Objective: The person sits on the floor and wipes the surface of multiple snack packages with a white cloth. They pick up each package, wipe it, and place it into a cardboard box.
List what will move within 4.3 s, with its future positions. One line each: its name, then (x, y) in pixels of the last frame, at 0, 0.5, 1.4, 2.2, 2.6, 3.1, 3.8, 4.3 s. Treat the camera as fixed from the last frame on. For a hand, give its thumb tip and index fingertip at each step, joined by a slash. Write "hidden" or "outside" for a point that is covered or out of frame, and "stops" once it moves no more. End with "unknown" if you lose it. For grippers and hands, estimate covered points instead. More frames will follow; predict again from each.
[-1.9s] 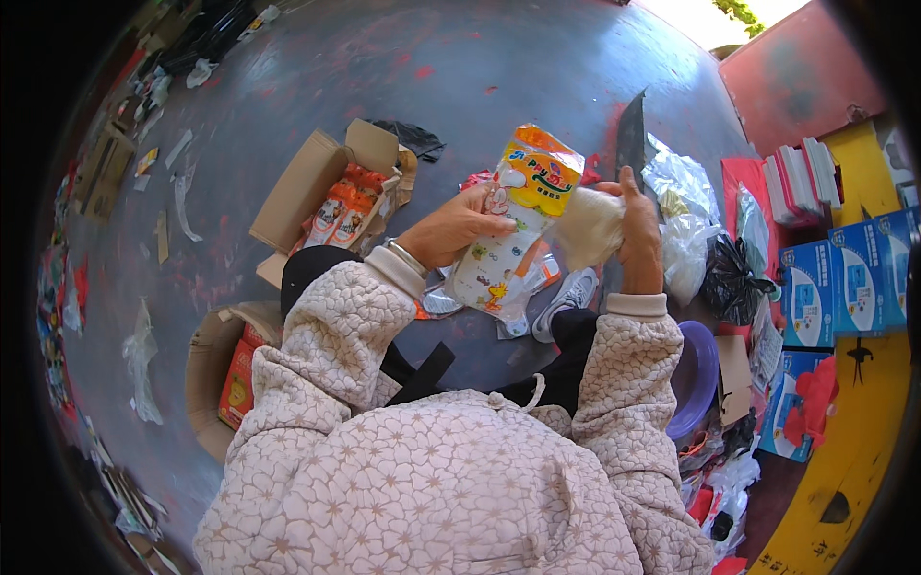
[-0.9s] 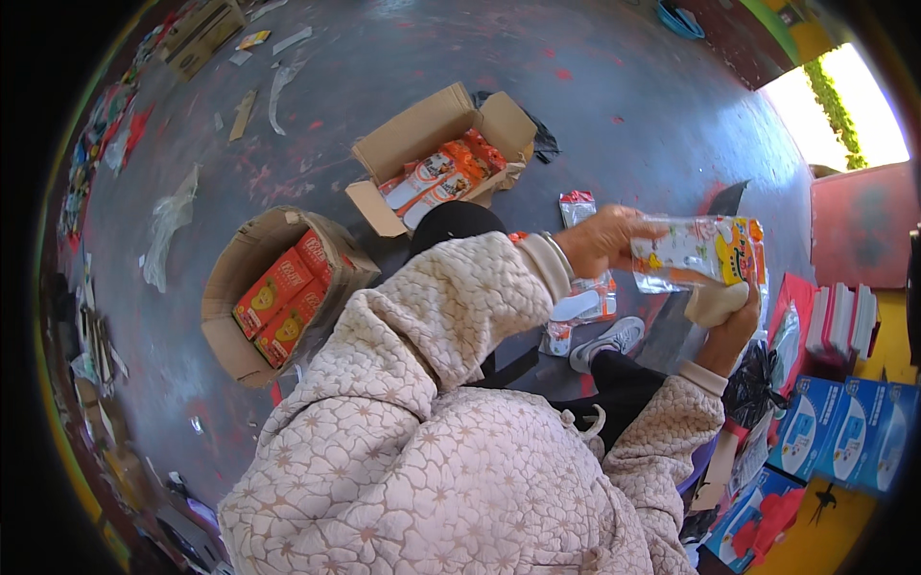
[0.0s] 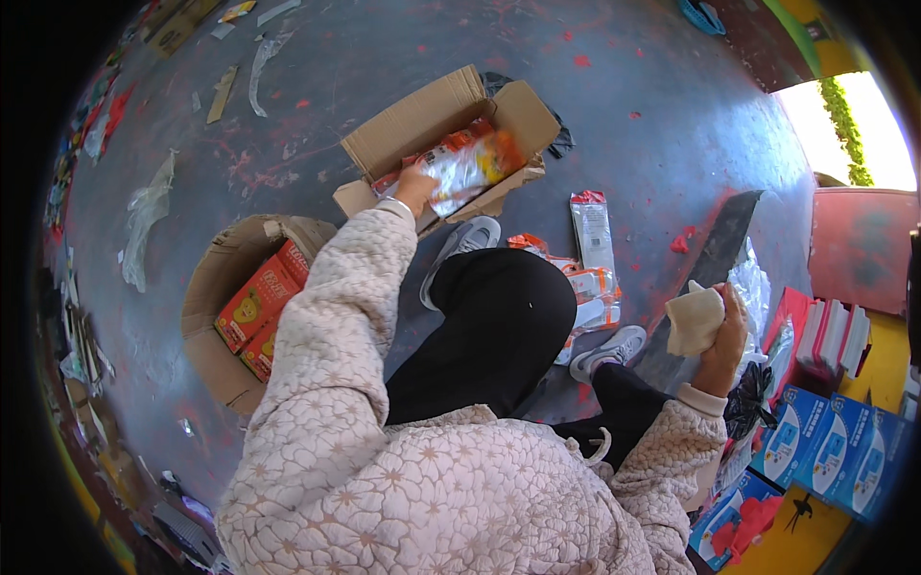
white cloth: (694, 321) (685, 318) (690, 297) (544, 327) (547, 330) (548, 319) (631, 323) (675, 359)
orange and clear package: hidden hidden (581, 286) (581, 286) (589, 284) (579, 278) (653, 281) (694, 271)
left hand: (435, 182)/(430, 168) (432, 191)/(410, 179) (441, 155)/(455, 148) (652, 251)/(637, 254) (646, 260)/(653, 252) (657, 254)/(661, 254) (673, 251)/(683, 238) (700, 224)/(695, 216)
right hand: (730, 284)/(717, 290) (722, 279)/(709, 287) (730, 268)/(714, 271) (547, 304)/(554, 305) (532, 295)/(548, 291) (558, 295)/(564, 296) (641, 291)/(636, 293) (674, 307)/(658, 303)

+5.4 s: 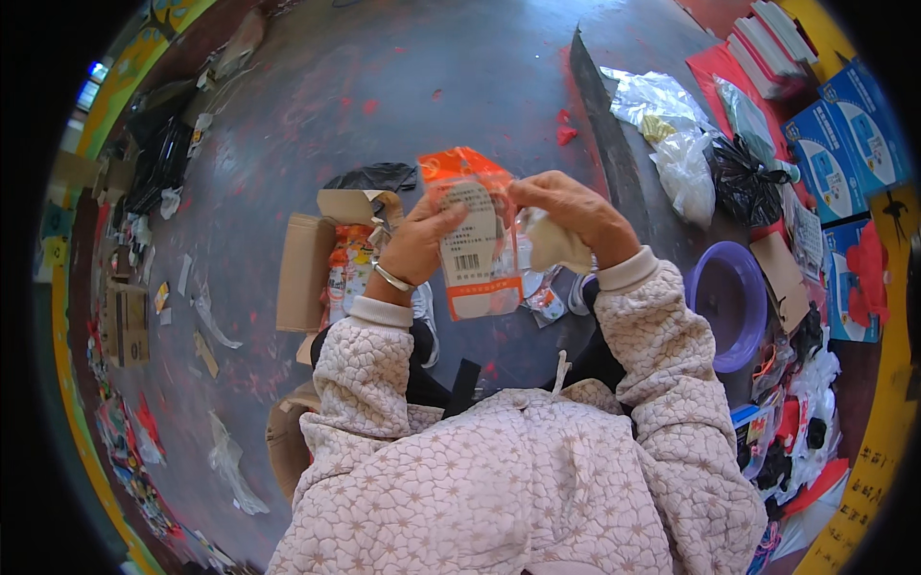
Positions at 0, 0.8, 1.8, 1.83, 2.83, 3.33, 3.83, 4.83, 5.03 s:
white cloth: (554, 244) (549, 225) (530, 173) (547, 189) (446, 202) (537, 242) (513, 240) (475, 246) (481, 240)
orange and clear package: (473, 233) (477, 243) (491, 262) (489, 260) (454, 240) (426, 207) (466, 211) (451, 192) (469, 195)
left hand: (458, 203)/(472, 185) (480, 222)/(493, 211) (471, 217)/(495, 202) (469, 214)/(494, 201) (407, 183)/(447, 174) (358, 175)/(398, 154) (411, 186)/(453, 173) (452, 207)/(477, 199) (453, 204)/(488, 199)
right hand: (510, 189)/(514, 212) (527, 176)/(533, 173) (526, 155)/(523, 151) (548, 142)/(546, 139) (458, 244)/(439, 239) (529, 200)/(522, 206) (483, 200)/(476, 200) (506, 203)/(481, 168) (498, 191)/(492, 140)

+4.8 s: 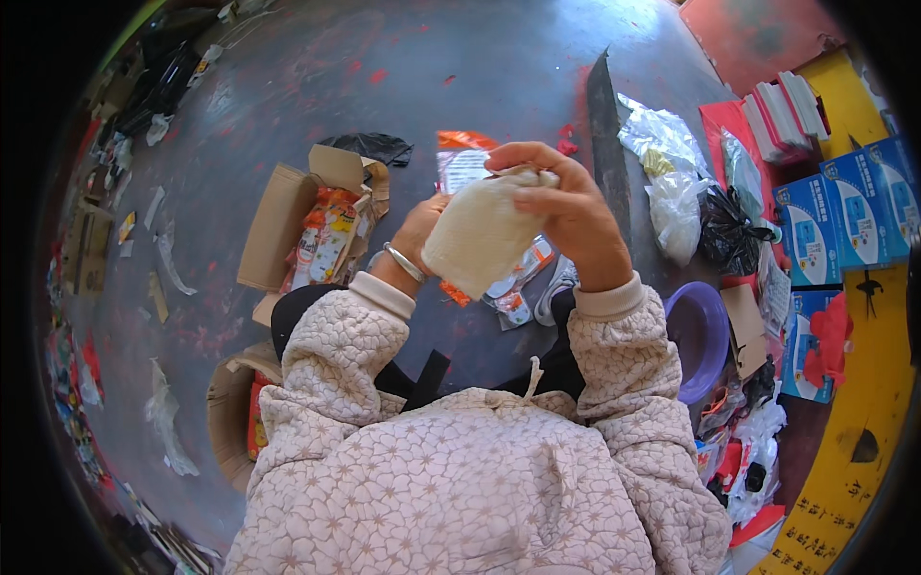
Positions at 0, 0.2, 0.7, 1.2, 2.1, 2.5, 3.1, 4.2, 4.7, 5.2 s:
white cloth: (482, 230) (485, 227) (469, 201) (536, 186) (578, 131) (467, 195) (484, 237) (534, 215) (534, 213) (570, 215)
orange and clear package: (463, 172) (481, 179) (448, 169) (466, 201) (474, 198) (486, 167) (464, 202) (495, 194) (492, 183) (503, 206)
left hand: (456, 188)/(484, 186) (459, 185)/(495, 188) (437, 177)/(469, 171) (452, 188)/(468, 182) (453, 184)/(478, 183) (453, 178)/(490, 172) (462, 188)/(491, 180) (478, 195)/(490, 179) (472, 180)/(487, 163) (480, 204)/(493, 196)
right hand: (525, 194)/(507, 155) (513, 181)/(521, 131) (475, 206)/(471, 188) (566, 167)/(544, 168) (564, 170)/(552, 158) (457, 228)/(457, 185) (489, 181)/(491, 147) (535, 168)/(533, 158) (565, 155)/(529, 161) (567, 159)/(564, 155)

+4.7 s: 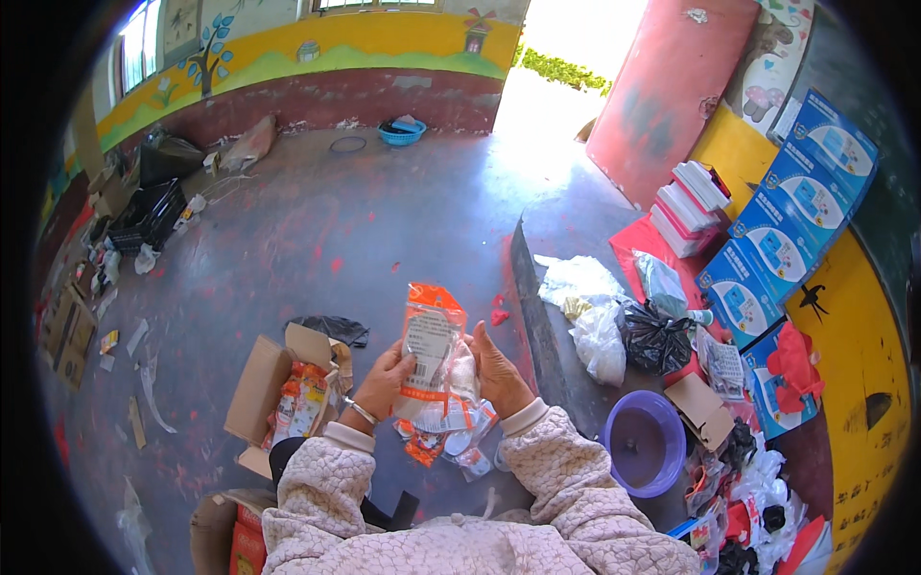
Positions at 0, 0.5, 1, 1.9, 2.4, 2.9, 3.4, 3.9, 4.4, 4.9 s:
white cloth: (463, 371) (493, 368) (465, 368) (401, 371) (482, 347) (495, 339) (407, 387) (480, 365) (491, 368) (474, 375)
orange and clear package: (430, 354) (442, 370) (449, 350) (391, 347) (416, 364) (425, 384) (390, 359) (429, 381) (436, 388) (435, 406)
left hand: (416, 353)/(426, 339) (423, 370)/(434, 364) (464, 384)/(438, 331) (365, 337)/(403, 335) (410, 367)/(432, 350) (418, 385)/(445, 374) (368, 341)/(402, 339) (406, 353)/(445, 356) (435, 391)/(451, 377) (439, 411)/(446, 369)
right hand: (478, 325)/(454, 334) (484, 327)/(481, 324) (467, 321)/(459, 326) (409, 409)/(389, 393) (485, 344)/(477, 327) (508, 320)/(501, 306) (408, 415)/(386, 400) (483, 327)/(473, 332) (488, 329)/(489, 325) (460, 367)/(460, 351)

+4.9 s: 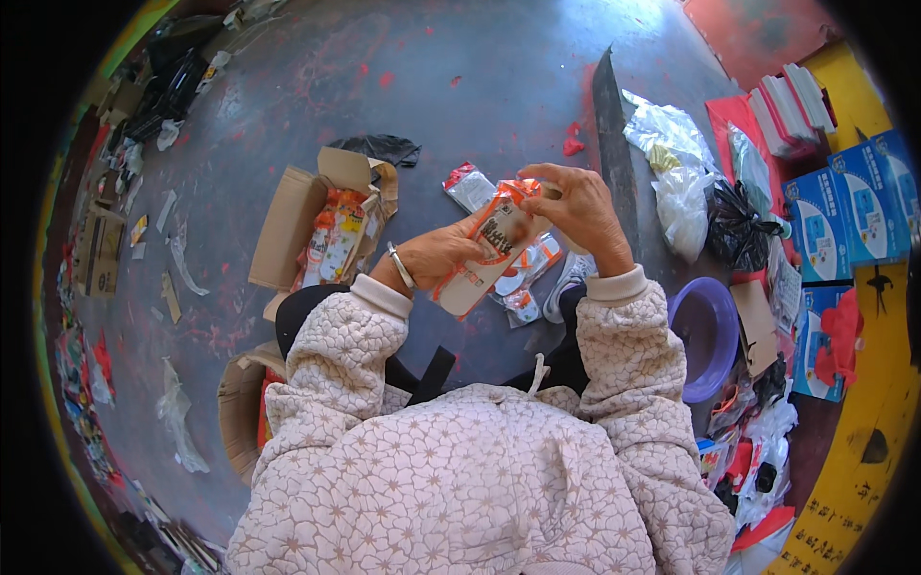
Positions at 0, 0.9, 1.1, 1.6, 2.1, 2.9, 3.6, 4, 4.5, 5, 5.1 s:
white cloth: (544, 213) (584, 214) (590, 201) (606, 188) (463, 260) (580, 187) (529, 211) (527, 215) (553, 201) (538, 272) (530, 274)
orange and clear package: (489, 247) (524, 226) (546, 225) (500, 216) (457, 178) (288, 174) (326, 237) stops
left hand: (494, 256)/(508, 200) (511, 234)/(534, 214) (492, 191)/(530, 213) (490, 235)/(507, 205) (442, 171)/(466, 158) (288, 192)/(303, 151) (338, 263)/(327, 237) (350, 266)/(339, 249) (299, 216)/(301, 209) (455, 253)/(457, 219) (437, 263)/(437, 232)
right hand: (528, 200)/(529, 179) (569, 165)/(570, 169) (591, 145)/(586, 140) (626, 137)/(619, 139) (472, 222)/(473, 217) (593, 151)/(596, 144) (528, 178)/(528, 173) (525, 186)/(525, 182) (547, 160)/(549, 162) (509, 254)/(509, 256) (502, 257)/(503, 257)

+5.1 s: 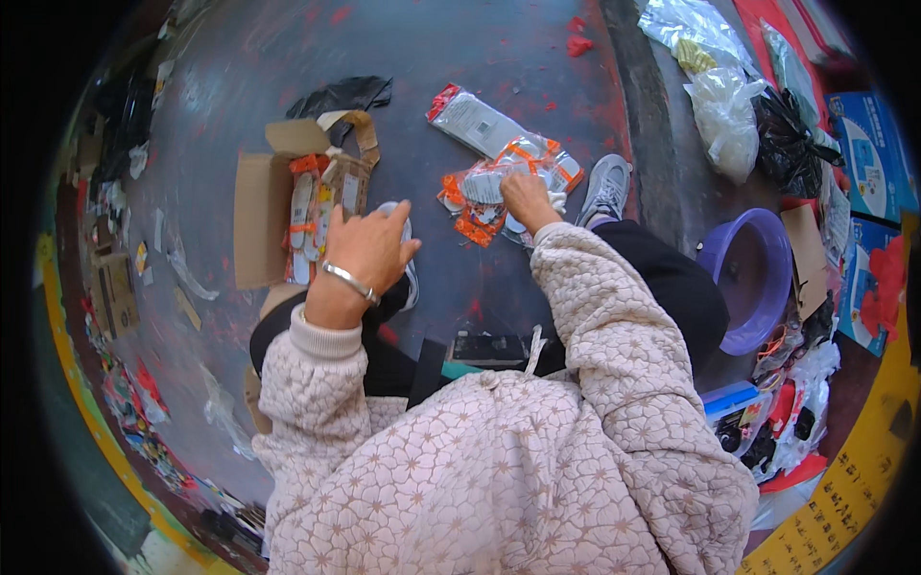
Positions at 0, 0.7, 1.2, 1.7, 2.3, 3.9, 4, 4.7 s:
white cloth: (547, 206) (535, 202) (546, 140) (498, 239) (546, 190) (530, 177) (535, 167) (391, 177)
orange and clear package: (489, 185) (495, 183) (514, 96) (405, 168) (449, 211) (440, 223) (438, 221) (398, 144)
left hand: (413, 240)/(407, 198) (424, 247)/(423, 209) (424, 195)/(423, 152) (402, 143)/(430, 112) (454, 183)/(474, 157) (424, 229)/(449, 158) (424, 225)/(448, 156) (350, 125)/(405, 108)
right hand: (511, 190)/(512, 189) (506, 196)/(510, 191) (544, 105)/(538, 107) (463, 174)/(445, 175) (484, 125)/(514, 111) (494, 113)/(487, 111) (515, 98)/(507, 95) (385, 252)/(340, 229)

